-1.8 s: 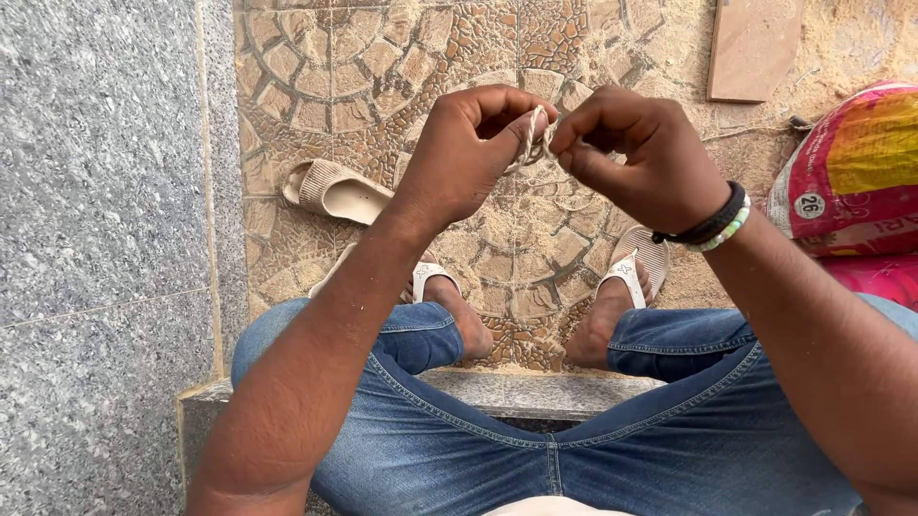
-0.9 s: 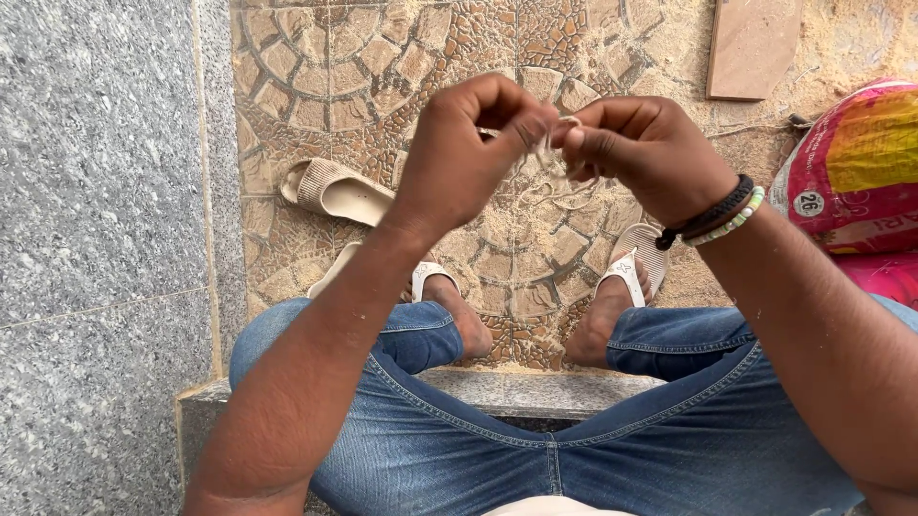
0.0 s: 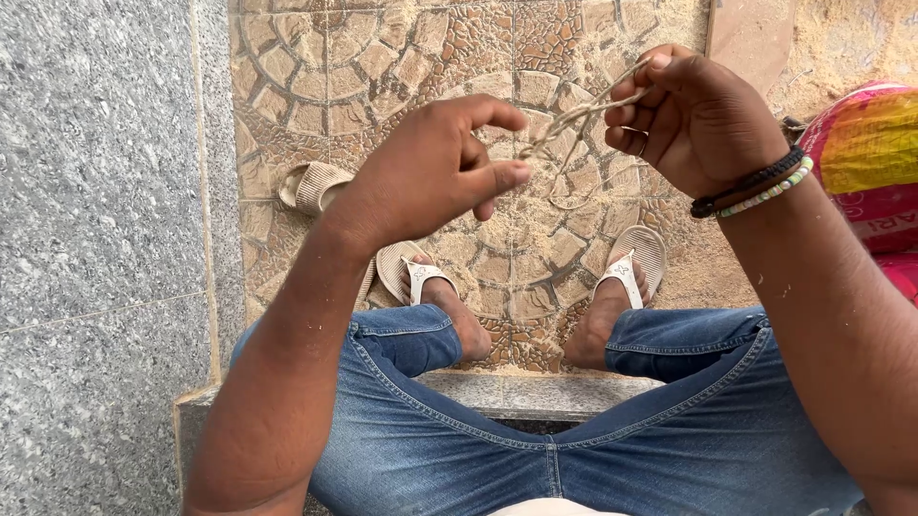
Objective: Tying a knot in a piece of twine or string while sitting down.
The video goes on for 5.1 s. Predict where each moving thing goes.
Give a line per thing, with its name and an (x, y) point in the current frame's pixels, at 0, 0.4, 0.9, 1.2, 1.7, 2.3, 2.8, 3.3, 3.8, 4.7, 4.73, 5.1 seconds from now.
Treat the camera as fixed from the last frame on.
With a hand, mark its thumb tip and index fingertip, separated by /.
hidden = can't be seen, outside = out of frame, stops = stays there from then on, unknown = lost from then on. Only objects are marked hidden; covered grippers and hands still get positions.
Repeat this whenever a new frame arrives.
beige twine: (577, 115) (549, 111) (517, 165) (507, 171) (574, 135) (560, 144) (546, 138) (516, 103) (565, 149) (566, 183) (567, 178) (553, 129)
left hand: (527, 172)/(517, 146) (458, 57)/(475, 114) (413, 52)/(461, 30) (312, 20)/(387, 42) (427, 150)/(400, 104) (572, 176)/(535, 154) (466, 75)/(471, 112) outside/(179, 20) (437, 115)/(403, 46) (553, 166)/(539, 161) (552, 165)/(538, 159) (494, 101)/(496, 121)
right hand: (663, 66)/(654, 82) (652, 78)/(648, 88) (552, 178)/(536, 178) (541, 197)/(527, 208) (589, 132)/(589, 145) (584, 133)/(579, 152) (573, 156)/(553, 163) (594, 146)/(583, 157) (584, 142)/(568, 164) (580, 159)/(566, 188) (582, 157)/(567, 185) (598, 138)/(595, 171)

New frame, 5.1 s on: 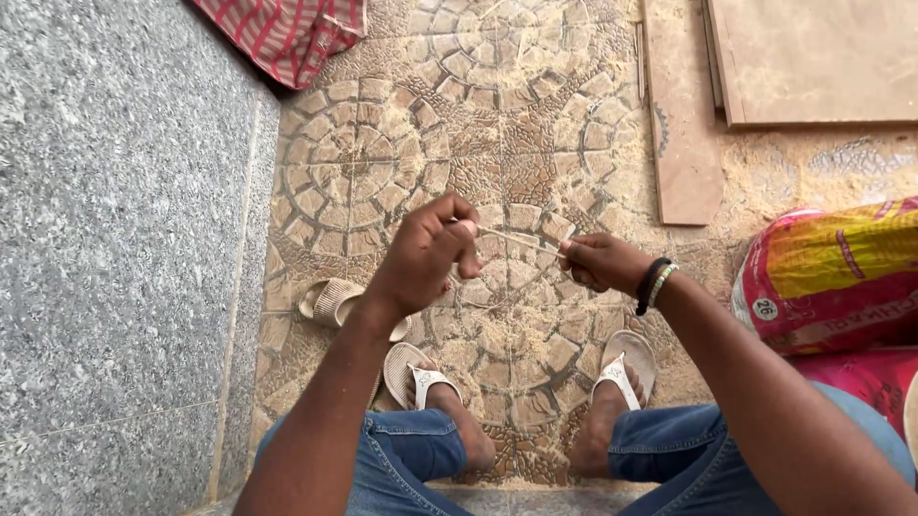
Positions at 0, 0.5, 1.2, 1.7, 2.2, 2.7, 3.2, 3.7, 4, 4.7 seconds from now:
beige twine: (522, 241) (483, 230) (545, 270) (542, 302) (517, 293) (525, 294) (591, 328) (607, 333) (620, 338) (630, 348)
left hand: (471, 225)/(474, 239) (373, 193)/(383, 203) (547, 285)/(535, 264) (532, 298)/(528, 306) (488, 259)/(494, 266) (491, 261)/(502, 273) (558, 309)/(570, 318) (572, 315)/(584, 322) (580, 320)/(593, 326) (586, 334)/(601, 336)
right hand: (563, 245)/(564, 272) (561, 246)/(564, 274) (547, 263)/(553, 290) (534, 293)/(542, 316) (521, 305)/(520, 326) (529, 306)/(529, 327) (541, 301)/(538, 308) (550, 288)/(528, 294) (569, 295)/(540, 294) (580, 306)/(548, 298)

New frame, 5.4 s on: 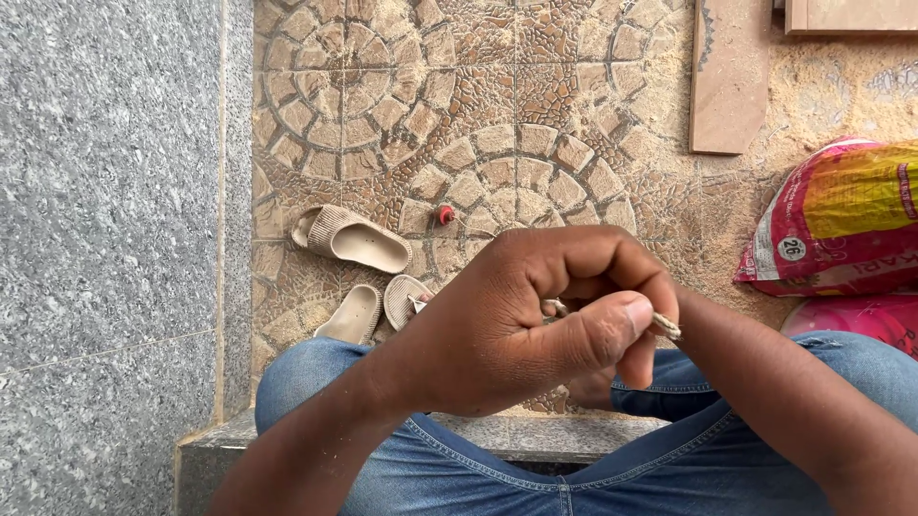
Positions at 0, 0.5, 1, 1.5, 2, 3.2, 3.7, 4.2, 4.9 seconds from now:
beige twine: (664, 325) (623, 293) (513, 156) (605, 209) (672, 133) (170, 31) (400, 129) (599, 206) (582, 177)
left hand: (638, 313)/(648, 328) (589, 281)/(611, 294) (486, 146)/(511, 159) (378, 94)/(401, 108) (548, 380)/(532, 391) (12, 111)/(25, 168) (248, 158)/(246, 157) (580, 206)/(570, 213) (520, 207)/(522, 215)
right hand: (590, 320)/(602, 291) (571, 222)/(565, 224) (737, 122)/(745, 126) (807, 94)/(804, 96) (857, 51)/(835, 36) unknown

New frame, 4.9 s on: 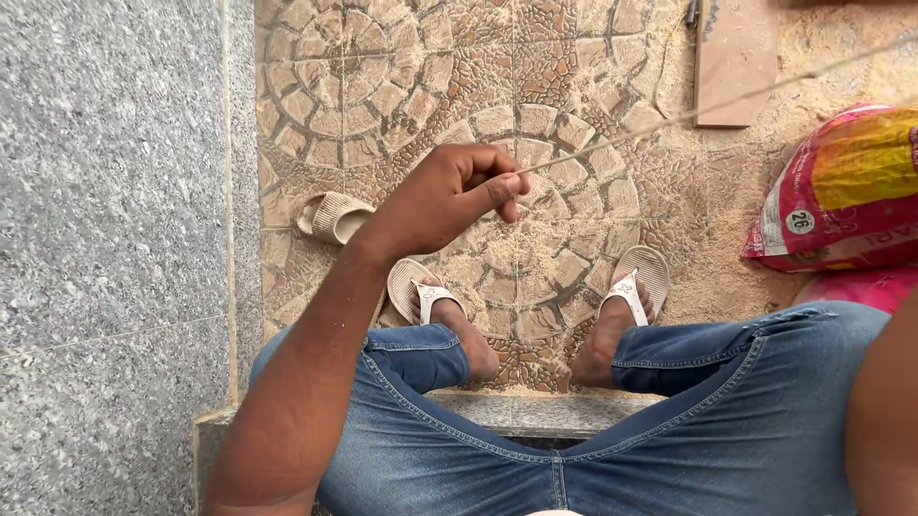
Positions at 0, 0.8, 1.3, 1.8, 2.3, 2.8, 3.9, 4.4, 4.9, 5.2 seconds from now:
beige twine: (588, 151) (612, 176) (577, 215) (545, 232) (585, 210) (571, 203) (576, 181) (596, 185) (576, 193) (575, 193)
left hand: (520, 182)/(523, 191) (554, 226)/(565, 225) (569, 223)/(571, 222) (546, 201)/(557, 210) (576, 220)/(576, 210) (571, 187)/(572, 186) (570, 201)/(575, 175) (587, 205)/(581, 183) (569, 202)/(560, 193) (567, 195)/(564, 185)
right hand: (626, 183)/(613, 143) (689, 118)/(668, 122) (591, 237)/(574, 187) (585, 217)/(575, 200) (613, 200)/(605, 185) (598, 196)/(599, 203) (606, 199)/(603, 151) (608, 180)/(605, 170) (580, 198)/(582, 189) (583, 181)/(578, 185)

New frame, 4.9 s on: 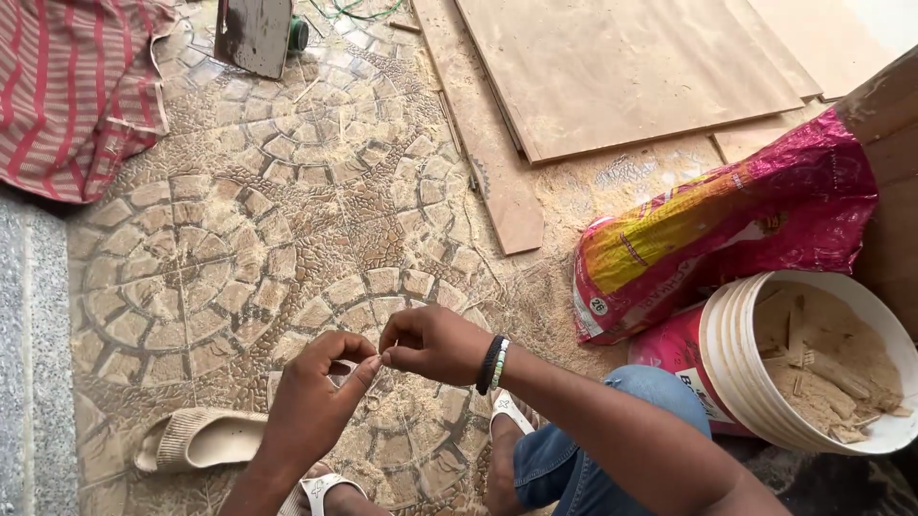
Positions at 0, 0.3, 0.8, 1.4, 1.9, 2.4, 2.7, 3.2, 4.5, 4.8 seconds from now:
beige twine: (384, 355) (386, 354) (385, 354) (383, 343) (376, 336) (384, 335) (378, 337) stops
left hand: (380, 365)/(373, 359) (378, 360)/(374, 352) (370, 353)/(377, 359) (375, 354)/(377, 348) (363, 347)/(361, 337) (378, 350)/(373, 347) (361, 339)/(370, 336) (354, 337)/(353, 327) (384, 358)/(352, 348) (375, 351)/(362, 346)
right hand: (388, 359)/(389, 350) (389, 342)/(388, 346) (387, 343)/(396, 350) (392, 334)/(389, 321) (393, 332)/(390, 319) (393, 330)/(380, 303) (389, 342)/(372, 311) (382, 345)/(381, 329) (393, 320)/(389, 330) (395, 320)/(393, 328)

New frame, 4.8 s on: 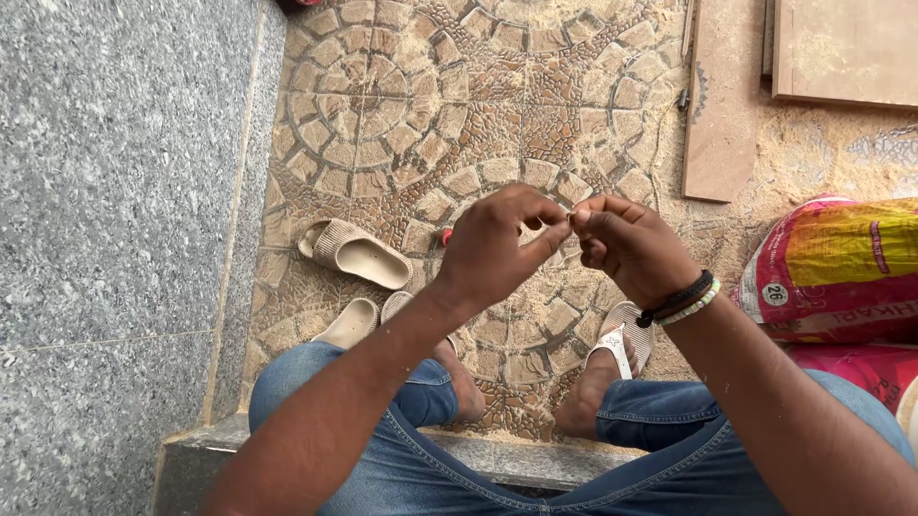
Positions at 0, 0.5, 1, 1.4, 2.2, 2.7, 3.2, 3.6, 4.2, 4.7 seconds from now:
beige twine: (569, 219) (557, 232) (541, 210) (532, 236) (542, 219) (543, 238) (538, 238) (511, 260) (489, 259) (533, 267)
left hand: (568, 234)/(555, 223) (549, 236)/(541, 235) (506, 180)/(523, 198) (513, 185)/(535, 210) (488, 196)/(516, 212) (547, 260)/(541, 221) (530, 210)/(528, 222) (430, 159)/(452, 185) (374, 157)/(328, 119) (530, 272)/(519, 268)
right hand: (590, 214)/(583, 221) (585, 210)/(582, 207) (562, 229)/(547, 223) (539, 249)/(534, 256) (554, 237)/(550, 241) (554, 245)/(551, 249) (538, 260)/(528, 253) (530, 277)/(526, 275) (536, 282)/(532, 281) (539, 274)/(537, 272)

